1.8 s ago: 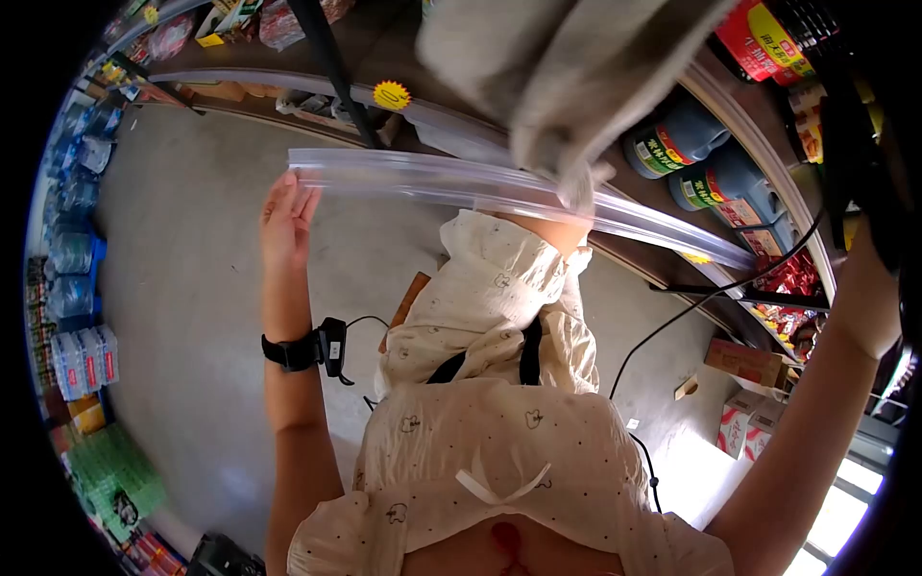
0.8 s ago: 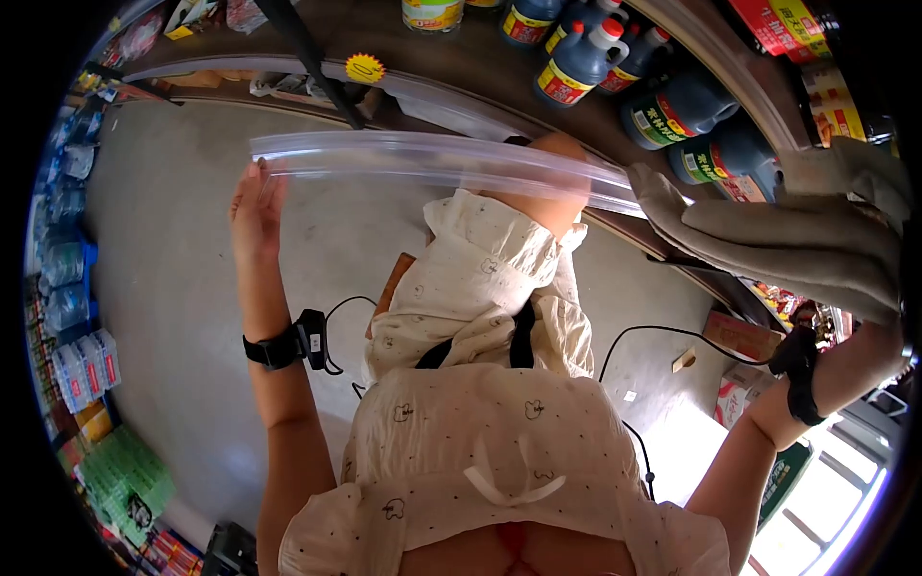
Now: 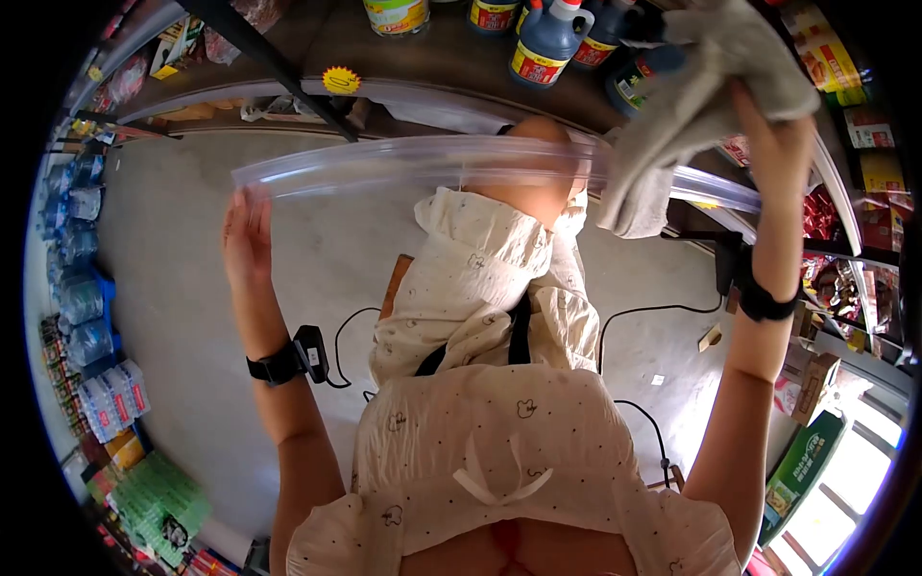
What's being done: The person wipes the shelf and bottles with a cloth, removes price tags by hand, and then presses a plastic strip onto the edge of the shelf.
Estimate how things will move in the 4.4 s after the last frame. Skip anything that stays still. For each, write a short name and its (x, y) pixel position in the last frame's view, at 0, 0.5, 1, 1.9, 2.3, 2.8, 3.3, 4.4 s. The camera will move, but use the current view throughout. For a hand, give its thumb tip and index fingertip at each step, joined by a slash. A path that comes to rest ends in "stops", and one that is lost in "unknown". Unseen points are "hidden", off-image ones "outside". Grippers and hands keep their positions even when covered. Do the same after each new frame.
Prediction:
grey cleaning cloth: (699, 101) (638, 173) (616, 161) (435, 115) (290, 140) outside (900, 228) outside
long clear plastic strip: (490, 158) (489, 161) (481, 161) (438, 153) (504, 166) (492, 179) (498, 180) (488, 184)
left hand: (236, 198)/(243, 183) (238, 197)/(245, 186) (233, 200)/(239, 189) (225, 206)/(232, 193) (224, 216)/(231, 202) (231, 212)/(238, 204) (201, 204)/(208, 196) (192, 211)/(204, 198)
right hand: (733, 90)/(740, 67) (647, 227)/(647, 187) (627, 203)/(620, 167) (448, 160)/(435, 143) (268, 197)/(260, 182) outside unknown

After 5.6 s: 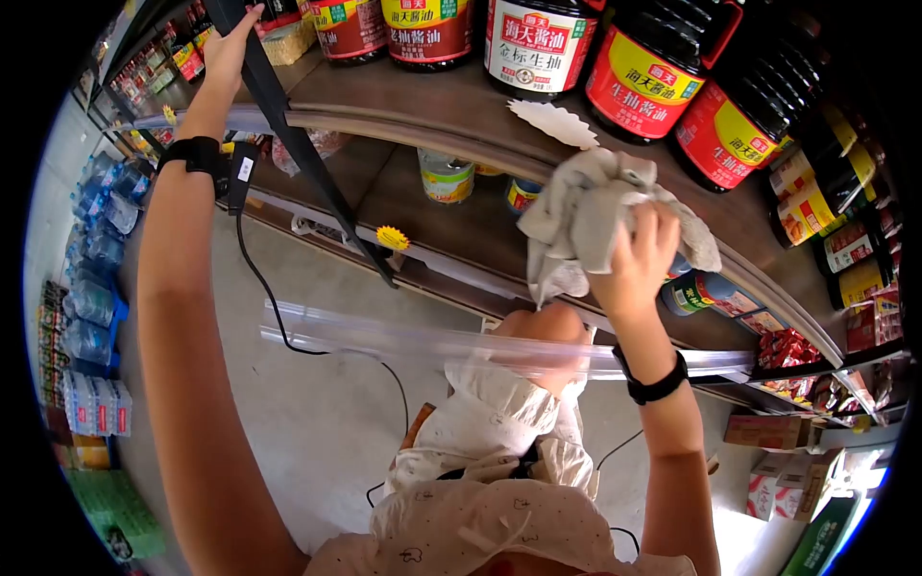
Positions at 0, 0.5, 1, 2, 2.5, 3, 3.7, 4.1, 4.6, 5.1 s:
grey cleaning cloth: (594, 213) (409, 207) (524, 171) (515, 203) (324, 152) (300, 150) (642, 252) (772, 331) (804, 379) (806, 388)
left hand: (257, 17)/(252, 22) (252, 17)/(245, 26) (254, 16)/(248, 23) (257, 16)/(248, 21) (258, 16)/(248, 16) (259, 12)/(250, 17) (261, 10)/(252, 22) (249, 19)/(247, 28) (224, 35)/(215, 39) (233, 24)/(221, 31)
right hand: (592, 231)/(602, 199) (435, 222)/(421, 209) (505, 184)/(529, 138) (533, 215)/(532, 182) (329, 145)/(319, 133) (317, 139)/(294, 132) (666, 276)/(668, 260) (786, 338)/(800, 324) (827, 375)/(846, 357) (838, 376)/(856, 353)

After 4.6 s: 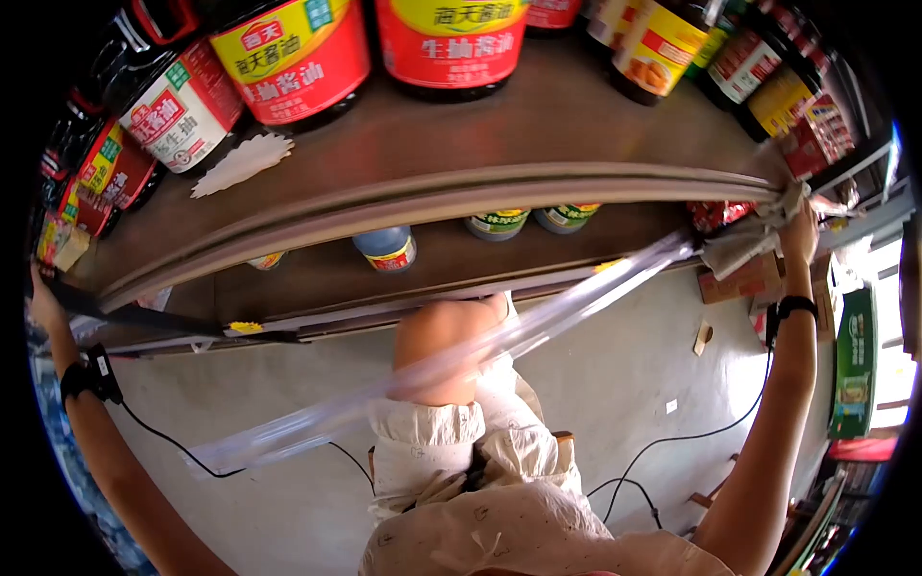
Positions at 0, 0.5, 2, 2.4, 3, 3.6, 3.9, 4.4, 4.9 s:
grey cleaning cloth: (756, 230) (763, 235) (747, 239) (712, 225) (666, 227) (632, 215) stops
long clear plastic strip: (468, 353) (468, 353) (468, 353) (468, 353) (382, 400) (369, 319) (408, 251) (433, 270) (434, 269)
right hand: (783, 215)/(798, 187) (797, 208)/(807, 177) (774, 194)/(783, 157) (747, 196)/(757, 149) (714, 199)/(705, 141) (700, 197)/(682, 135) (702, 189)/(683, 133) (690, 188)/(671, 130) (682, 188)/(680, 144)

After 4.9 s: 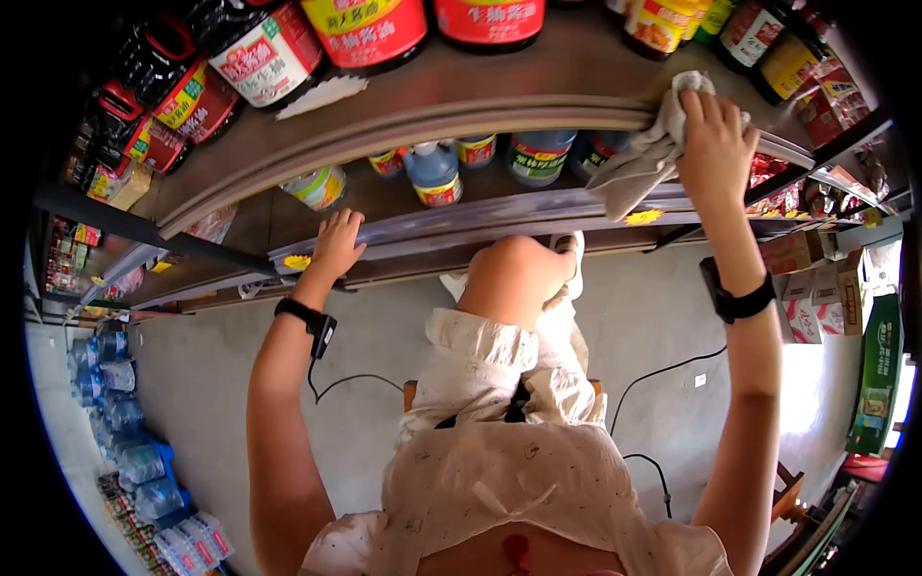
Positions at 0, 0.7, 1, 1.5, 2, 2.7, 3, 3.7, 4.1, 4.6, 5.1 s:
grey cleaning cloth: (651, 148) (686, 273) (693, 288) (766, 422) (786, 401) (868, 269) hidden (535, 220) (557, 217) (610, 156) (571, 133)
left hand: (365, 240)/(364, 218) (699, 257)/(688, 206) (655, 299)/(665, 238) (665, 395)/(683, 334) (719, 413)/(743, 333) (640, 312)/(597, 192) (645, 395)/(543, 39) (546, 256)/(556, 216) (541, 266)/(541, 232) (428, 142)/(429, 114) (441, 143)/(433, 125)
right hand: (695, 134)/(688, 94) (684, 305)/(720, 205) (768, 273)/(754, 234) unknown

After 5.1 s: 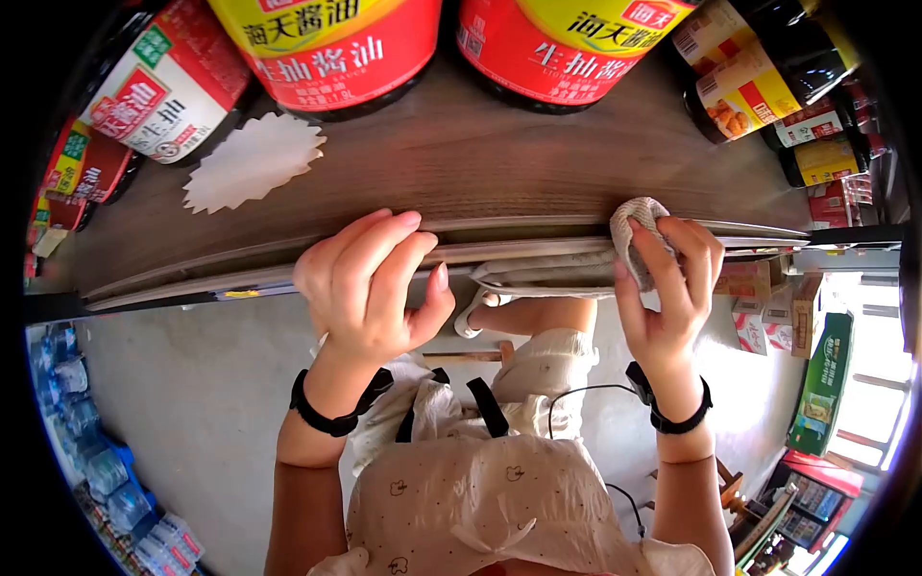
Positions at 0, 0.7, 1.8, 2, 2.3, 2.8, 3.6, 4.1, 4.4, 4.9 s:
grey cleaning cloth: (612, 256) (586, 307) (690, 296) (662, 195) (613, 211) (545, 388) (573, 359) (515, 364) (511, 375) (599, 313)
left hand: (435, 258)/(427, 235) (423, 265)/(426, 242) (500, 245)/(502, 218) (477, 234)/(468, 218) (466, 257)/(464, 232) (571, 358)/(575, 285) (570, 376)/(591, 324) (530, 317)/(536, 307) (547, 322)/(540, 310) (486, 329)/(505, 291)
right hand: (625, 266)/(632, 229) (664, 229)/(671, 208) (878, 382)/(888, 337) (877, 321)/(879, 269) (858, 236)/(853, 186) (636, 327)/(645, 303) (584, 323)/(636, 291) (552, 320)/(571, 290) (554, 319)/(578, 288) (692, 249)/(704, 229)

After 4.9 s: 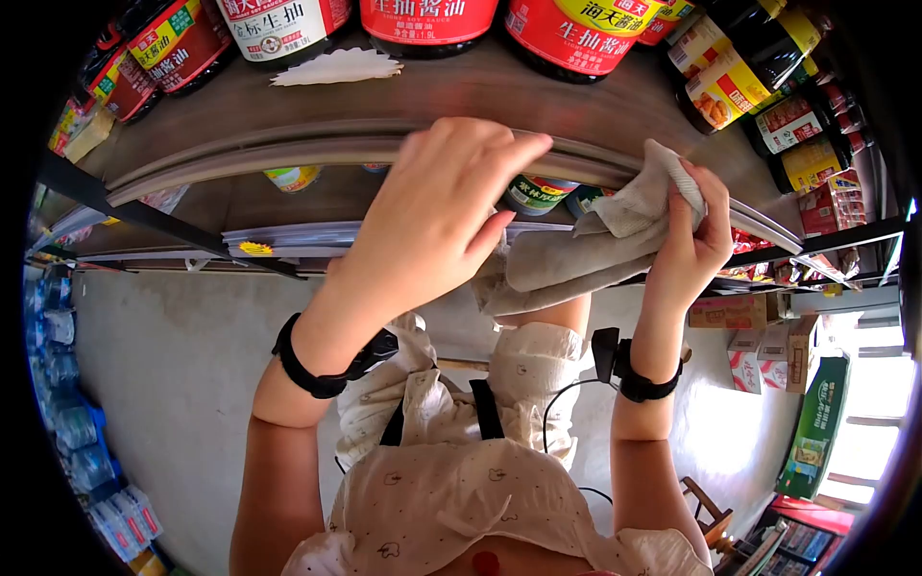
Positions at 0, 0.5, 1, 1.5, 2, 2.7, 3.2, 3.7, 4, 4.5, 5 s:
grey cleaning cloth: (605, 242) (593, 204) (587, 189) (597, 175) (576, 207) (565, 208) (568, 217) (558, 221) (537, 219) (506, 199) (374, 188)
left hand: (512, 206)/(534, 150) (501, 177)/(509, 140) (536, 184)/(555, 153) (564, 152)/(576, 136) (561, 140)/(570, 127) (534, 146)/(565, 145) (519, 163)/(561, 146) (494, 149)/(538, 133) (217, 68)/(245, 42) (161, 112)/(173, 80) (170, 108)/(175, 82)
right hand: (680, 181)/(688, 164) (648, 169)/(629, 135) (619, 187)/(591, 153) (617, 163)/(615, 142) (607, 168)/(608, 150) (588, 211)/(621, 155) (615, 196)/(604, 144) (603, 175)/(590, 145) (596, 167)/(585, 141) (558, 162)/(552, 136) (410, 154)/(392, 127)

